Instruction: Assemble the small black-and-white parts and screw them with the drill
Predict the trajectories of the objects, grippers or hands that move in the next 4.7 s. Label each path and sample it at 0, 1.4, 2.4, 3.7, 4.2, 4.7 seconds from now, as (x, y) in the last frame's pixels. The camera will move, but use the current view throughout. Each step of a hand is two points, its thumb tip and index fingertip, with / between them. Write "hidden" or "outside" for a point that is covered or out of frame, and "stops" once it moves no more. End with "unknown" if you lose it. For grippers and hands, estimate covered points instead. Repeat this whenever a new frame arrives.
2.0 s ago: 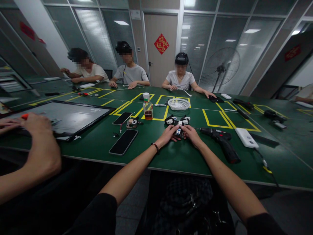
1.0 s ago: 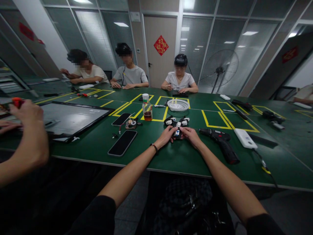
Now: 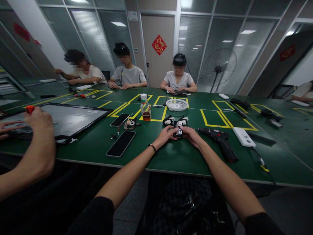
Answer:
black cordless drill: (219, 138) (219, 138) (219, 138) (223, 136) (208, 124) (203, 129)
small black-and-white part: (179, 132) (181, 131) (185, 121) (175, 128) (170, 127) (169, 127)
small black-and-white part: (182, 121) (182, 121) (199, 121) stops
left hand: (178, 129)/(177, 128) (180, 130)/(177, 124) (181, 123)/(177, 118) (176, 124)/(178, 126) (171, 124)/(174, 126) (168, 122)/(173, 125)
right hand: (182, 127)/(179, 129) (182, 126)/(183, 124) (198, 121)/(202, 118) (221, 143)/(223, 143) (209, 130)/(210, 124) (205, 132)/(202, 128)

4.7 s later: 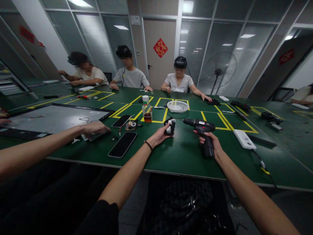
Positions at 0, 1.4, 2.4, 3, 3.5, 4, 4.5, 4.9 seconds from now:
black cordless drill: (204, 131) hidden (203, 137) (203, 137) (203, 138) stops
left hand: (169, 123)/(174, 127) (170, 127)/(165, 121) (169, 126)/(164, 120) (169, 128)/(164, 120) (170, 129)/(165, 121) (171, 129)/(165, 121) (171, 129)/(165, 121) (170, 126)/(165, 121)

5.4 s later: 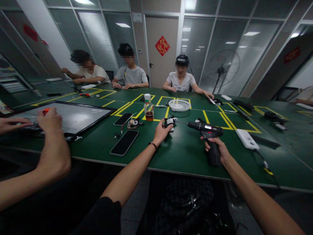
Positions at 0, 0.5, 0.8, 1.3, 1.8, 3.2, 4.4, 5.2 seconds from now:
black cordless drill: (210, 135) (209, 135) (208, 135) (205, 135) (203, 137) (203, 137) (224, 140) (223, 141)
small black-and-white part: (169, 124) (170, 123) (169, 124) (169, 123) (169, 123) (169, 123) (176, 132) (174, 127)
left hand: (172, 125)/(166, 119) (173, 127)/(166, 119) (173, 127)/(167, 119) (172, 127)/(167, 118) (172, 128)/(167, 119) (173, 128)/(167, 119) (177, 137)/(177, 125) (175, 131)/(173, 119)
right hand: (210, 140)/(207, 135) (208, 142)/(204, 137) (207, 142)/(204, 138) (207, 142)/(204, 138) (207, 142)/(204, 138) (206, 142)/(203, 138) (223, 139)/(220, 142) (219, 137)/(227, 139)

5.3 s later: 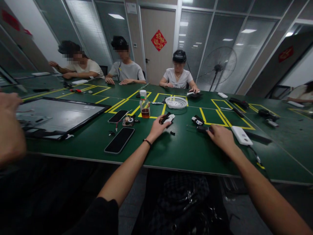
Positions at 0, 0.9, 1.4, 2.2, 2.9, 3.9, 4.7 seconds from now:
small black-and-white part: (168, 120) (168, 121) (171, 122) (174, 124) (174, 124) (170, 122) (171, 123)
left hand: (170, 123)/(167, 115) (169, 121)/(166, 118) (173, 124)/(169, 119) (177, 128)/(169, 116) (177, 128)/(171, 117) (169, 119)/(167, 118) (172, 122)/(169, 119)
right hand: (208, 132)/(211, 132) (179, 129)/(177, 128) (181, 125)/(181, 124) (180, 124)/(181, 124) (178, 127)/(179, 126) (180, 132)/(181, 131) (181, 123)/(180, 123)

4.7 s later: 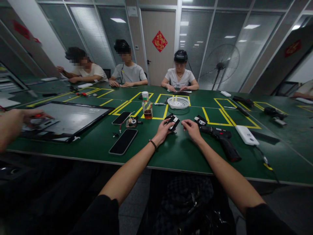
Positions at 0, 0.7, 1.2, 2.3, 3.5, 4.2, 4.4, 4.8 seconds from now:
left hand: (174, 123)/(171, 120) (175, 124)/(172, 121) (176, 125)/(172, 121) (173, 123)/(168, 119) (176, 127)/(169, 119) (178, 128)/(171, 120) stops
right hand: (183, 123)/(182, 124) (180, 125)/(178, 124) (179, 126)/(180, 125) (177, 133)/(176, 133) (181, 125)/(179, 123) (180, 126)/(177, 127) stops

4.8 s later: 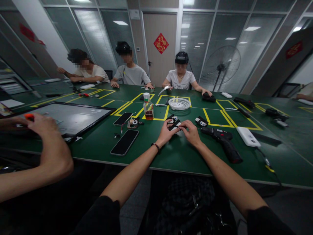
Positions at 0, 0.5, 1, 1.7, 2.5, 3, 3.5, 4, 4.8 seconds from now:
small black-and-white part: (174, 124) (175, 124) (176, 125) (178, 126) (176, 125) (176, 126) (177, 126) (178, 127) (182, 132)
left hand: (179, 129)/(173, 120) (180, 129)/(173, 120) (181, 130)/(172, 120) (181, 130)/(174, 121) (181, 129)/(170, 117) (181, 130)/(172, 118) (178, 125)/(174, 121) (178, 125)/(177, 123) (183, 131)/(179, 125)
right hand: (182, 127)/(180, 128) (182, 127)/(180, 128) (181, 128)/(183, 127) (182, 128)/(185, 125) (182, 127)/(181, 128) (181, 128)/(185, 126) (183, 126)/(185, 124) (182, 128)/(186, 125) (186, 131)/(188, 129)

